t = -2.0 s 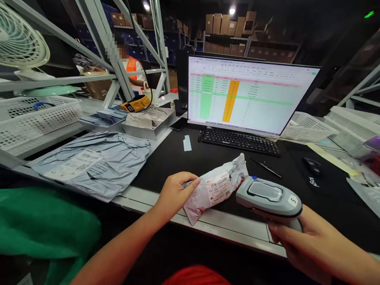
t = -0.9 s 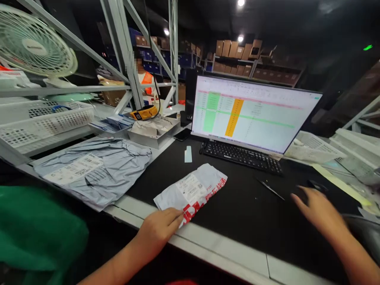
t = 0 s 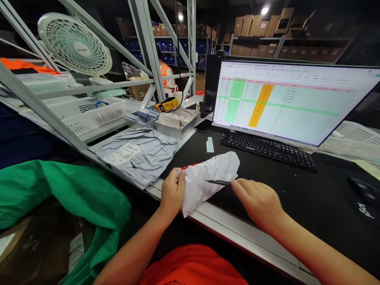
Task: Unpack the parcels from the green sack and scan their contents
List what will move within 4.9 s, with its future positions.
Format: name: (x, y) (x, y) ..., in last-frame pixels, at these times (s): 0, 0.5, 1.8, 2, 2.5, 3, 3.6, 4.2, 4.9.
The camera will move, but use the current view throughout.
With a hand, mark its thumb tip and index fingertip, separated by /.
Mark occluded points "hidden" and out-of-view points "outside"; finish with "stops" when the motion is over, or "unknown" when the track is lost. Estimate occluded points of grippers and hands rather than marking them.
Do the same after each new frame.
white plastic mailer with red print: (208, 179) (197, 179) (210, 182) (211, 179) (212, 183) (211, 195) (235, 190) (235, 186) (244, 194)
thin black knife: (220, 183) hidden (301, 182) stops
left hand: (183, 171)/(185, 174) (174, 173)/(171, 167) (193, 170)/(197, 164) (209, 192)/(205, 185) (192, 197)/(182, 204) (201, 169)/(200, 171) (198, 162)/(195, 169) (242, 189)/(238, 186) (252, 166)/(239, 170)
right hand: (239, 188)/(232, 183) (297, 176)/(286, 168) (238, 193)/(236, 189) (216, 199)/(213, 188) (239, 200)/(243, 202) (224, 171)/(223, 170) (258, 156)/(255, 164) (266, 171)/(260, 178) (264, 177)/(270, 183)

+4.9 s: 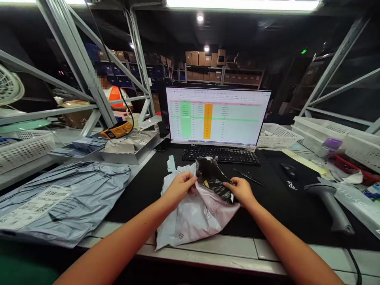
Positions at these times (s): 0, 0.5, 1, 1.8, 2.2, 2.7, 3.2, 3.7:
white plastic mailer with red print: (196, 207) (189, 199) (197, 202) (196, 212) stops
yellow item in translucent pouch: hidden hidden hidden (221, 175) (209, 178) (212, 184) (206, 193) (208, 194)
left hand: (202, 177)/(194, 184) (202, 214)/(194, 225) (188, 219)/(193, 199) (209, 196)/(213, 190) (193, 179)/(196, 182) (191, 178)/(195, 175) (185, 180)/(187, 177) (182, 180)/(185, 179)

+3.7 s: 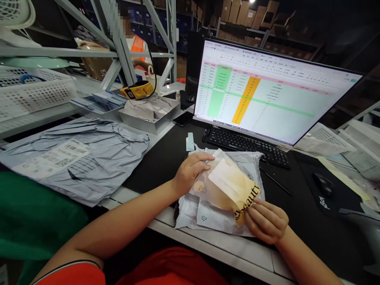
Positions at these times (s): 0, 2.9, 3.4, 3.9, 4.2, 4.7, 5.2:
yellow item in translucent pouch: (227, 186) (220, 191) stops
left hand: (208, 169)/(212, 170) (224, 152)/(223, 142) (224, 152)/(222, 142) (224, 151)/(222, 142) (223, 150)/(222, 142) (224, 150)/(222, 140) (229, 153)/(226, 136)

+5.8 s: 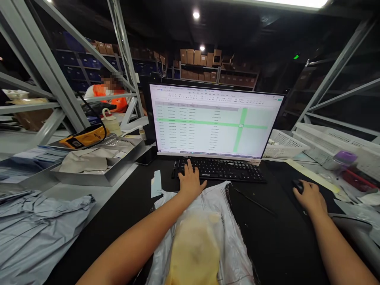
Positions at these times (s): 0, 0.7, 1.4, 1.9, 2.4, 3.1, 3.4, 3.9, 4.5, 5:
black computer mouse: (299, 187) (299, 188) (299, 188) (299, 187) (297, 188) (300, 190) (300, 190) (300, 190) (300, 190) (288, 182)
right hand: (296, 188)/(300, 182) (295, 186)/(300, 182) (295, 186)/(300, 182) (294, 187)/(300, 182) (294, 187)/(296, 181) (230, 176)/(229, 167) (223, 169)/(227, 162) (217, 169)/(216, 163) (251, 199)/(251, 193) (281, 185)/(284, 186)

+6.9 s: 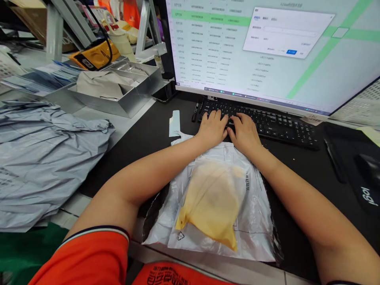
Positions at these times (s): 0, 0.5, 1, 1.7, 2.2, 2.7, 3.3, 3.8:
left hand: (226, 129)/(227, 116) (225, 126)/(222, 112) (228, 125)/(217, 112) (226, 125)/(221, 117) (226, 128)/(224, 116) (227, 126)/(217, 106) (226, 127)/(220, 114) (225, 126)/(221, 115)
right hand: (229, 128)/(231, 118) (234, 124)/(240, 115) (235, 123)/(239, 115) (249, 117)/(258, 115) (252, 116)/(264, 111) (240, 120)/(245, 111) (238, 121)/(241, 114) (237, 121)/(240, 115)

